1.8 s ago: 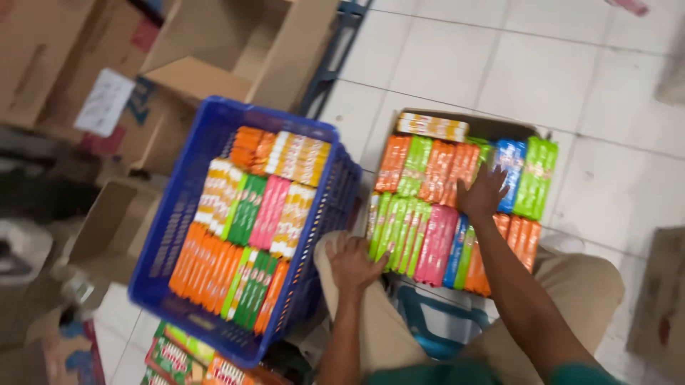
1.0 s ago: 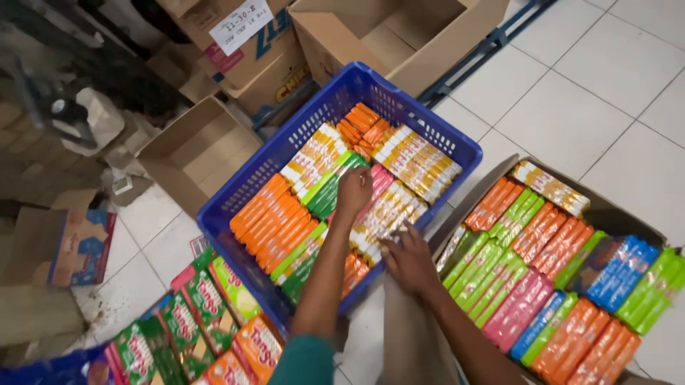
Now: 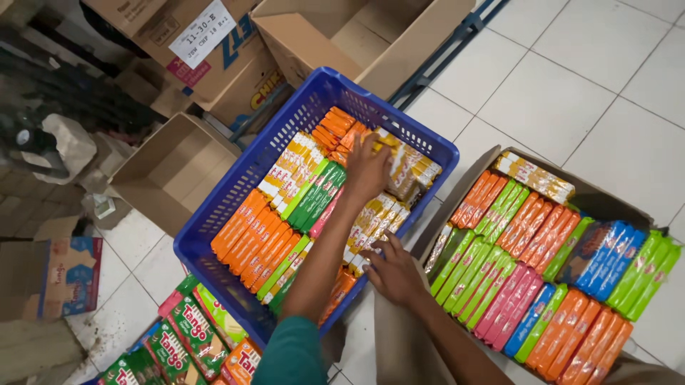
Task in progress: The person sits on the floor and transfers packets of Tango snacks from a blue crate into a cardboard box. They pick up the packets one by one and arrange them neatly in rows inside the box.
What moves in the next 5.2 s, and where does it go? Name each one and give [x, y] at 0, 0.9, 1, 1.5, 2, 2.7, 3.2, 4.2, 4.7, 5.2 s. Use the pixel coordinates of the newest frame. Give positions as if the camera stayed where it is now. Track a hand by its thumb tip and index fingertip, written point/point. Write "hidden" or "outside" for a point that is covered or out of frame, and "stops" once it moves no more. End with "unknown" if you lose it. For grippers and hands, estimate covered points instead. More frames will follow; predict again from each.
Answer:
bunch of yellow-white Tango packets: [401, 169] [494, 200] [517, 219] [615, 231] [590, 236] [581, 244] stops
bunch of yellow-white Tango packets: [418, 159] [418, 159] [418, 159] [418, 159] [418, 159] [418, 159] [401, 157] [472, 228] [567, 233] [568, 220]
left hand: [390, 163]/[387, 160] [513, 203]/[515, 153] [557, 231]/[557, 182] [487, 297]/[473, 242] [472, 293]/[456, 264] [398, 183]/[410, 172] [404, 178]/[426, 150] [488, 255]/[456, 205] [456, 287]/[435, 271] [464, 288]/[444, 272]
right hand: [365, 269]/[363, 258] [470, 272]/[556, 222] [490, 273]/[572, 228] [596, 242]/[661, 227] [568, 248]/[609, 240] [385, 253]/[385, 236] [377, 248]/[377, 229] [481, 289]/[542, 216] [566, 238]/[613, 222] [542, 226]/[562, 204]

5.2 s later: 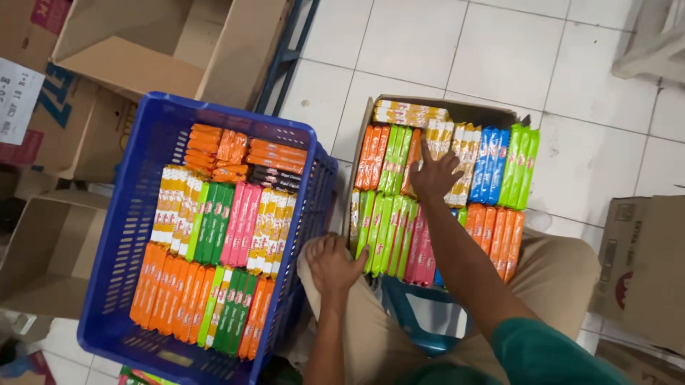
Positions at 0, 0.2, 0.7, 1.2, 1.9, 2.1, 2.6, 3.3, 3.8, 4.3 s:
bunch of yellow-white Tango packets: [267, 230] [267, 230] [267, 230] [275, 230] [267, 214] [248, 218] [265, 297] [401, 163] [415, 142] [410, 146]
left hand: [367, 251]/[346, 244] [369, 250]/[349, 243] [313, 275]/[318, 268] [262, 211]/[264, 197] [271, 220]/[252, 206] [253, 230]/[227, 220] [260, 337]/[213, 327] [348, 260]/[330, 249] [357, 252]/[338, 245] [347, 253]/[338, 250]
right hand: [416, 163]/[423, 137] [416, 166]/[428, 141] [328, 262]/[323, 242] [299, 300]/[293, 269] [296, 298]/[293, 265] [300, 299]/[295, 268] [330, 318]/[328, 236] [386, 173]/[418, 137] [390, 153]/[397, 131] [348, 193]/[358, 167]

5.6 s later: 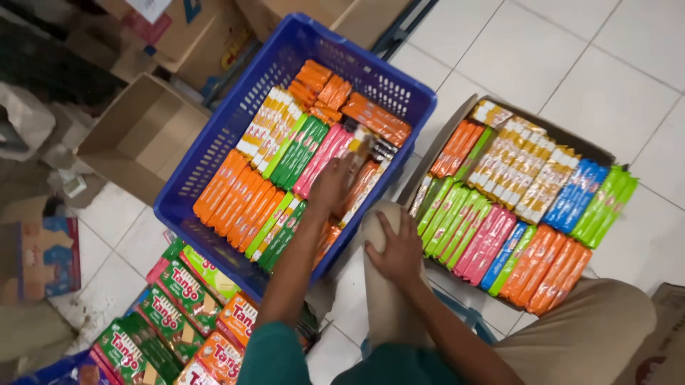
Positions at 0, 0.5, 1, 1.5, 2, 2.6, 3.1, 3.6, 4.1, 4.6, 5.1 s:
yellow-white Tango packet: [353, 158] [423, 199] [494, 140] [496, 147] [487, 142] stops
yellow-white Tango packets: [366, 192] [366, 192] [366, 192] [366, 192] [369, 190] [372, 188] [365, 176] [389, 165] [465, 150] [476, 145] [458, 123]
left hand: [354, 179]/[355, 154] [416, 211]/[407, 180] [436, 230]/[422, 218] [444, 228]/[426, 220] [432, 230]/[425, 226] [362, 194]/[371, 184] [360, 185]/[368, 175] [381, 197]/[381, 167] [418, 223]/[417, 216] [424, 225]/[417, 215] [434, 214]/[411, 211]
right hand: [368, 246]/[379, 215] [443, 230]/[482, 179] [484, 144]/[495, 126] [472, 158]/[481, 151] [406, 173]/[401, 155] [366, 250]/[371, 216] [364, 247]/[370, 213] [418, 218]/[449, 176] [473, 150]/[491, 127] [463, 151]/[474, 141] [543, 213]/[587, 199]

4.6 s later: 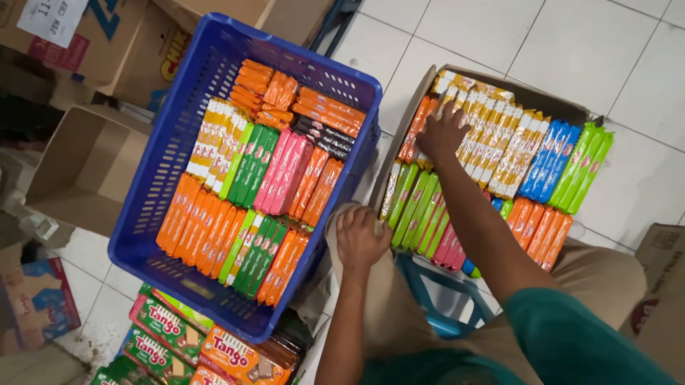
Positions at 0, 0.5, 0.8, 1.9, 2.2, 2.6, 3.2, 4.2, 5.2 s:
yellow-white Tango packets: [441, 118] [420, 96] [420, 96] [420, 96] [420, 96] [420, 96] [420, 96] [420, 96] hidden
cardboard box of colorful snack packets: [490, 180] [490, 180] [477, 184] [490, 156] [493, 133] [500, 113] [497, 117] [512, 44] [498, 65]
left hand: [385, 227]/[376, 218] [396, 211]/[375, 208] [395, 197]/[389, 195] [415, 155]/[415, 167] [406, 136]/[409, 146] [409, 116]/[412, 125] [398, 176]/[405, 178] [414, 103]/[414, 120] [504, 185]/[499, 179]
right hand: [419, 136]/[430, 122] [507, 193]/[550, 173] [558, 269]/[535, 273] [537, 208]/[516, 212] [547, 190]/[529, 194] [535, 161]/[518, 166] [540, 190]/[520, 185] [552, 130]/[527, 130] [578, 199]/[577, 199]

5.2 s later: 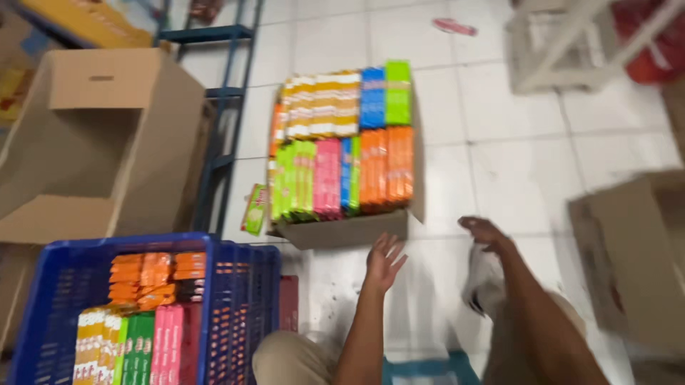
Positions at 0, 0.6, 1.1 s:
empty open cardboard box: [634, 257] outside outside
left hand: [387, 240]/[386, 235] [557, 311]/[547, 304] [634, 278]/[615, 258]
right hand: [453, 219]/[460, 216] [678, 335]/outside [649, 292]/[657, 274]

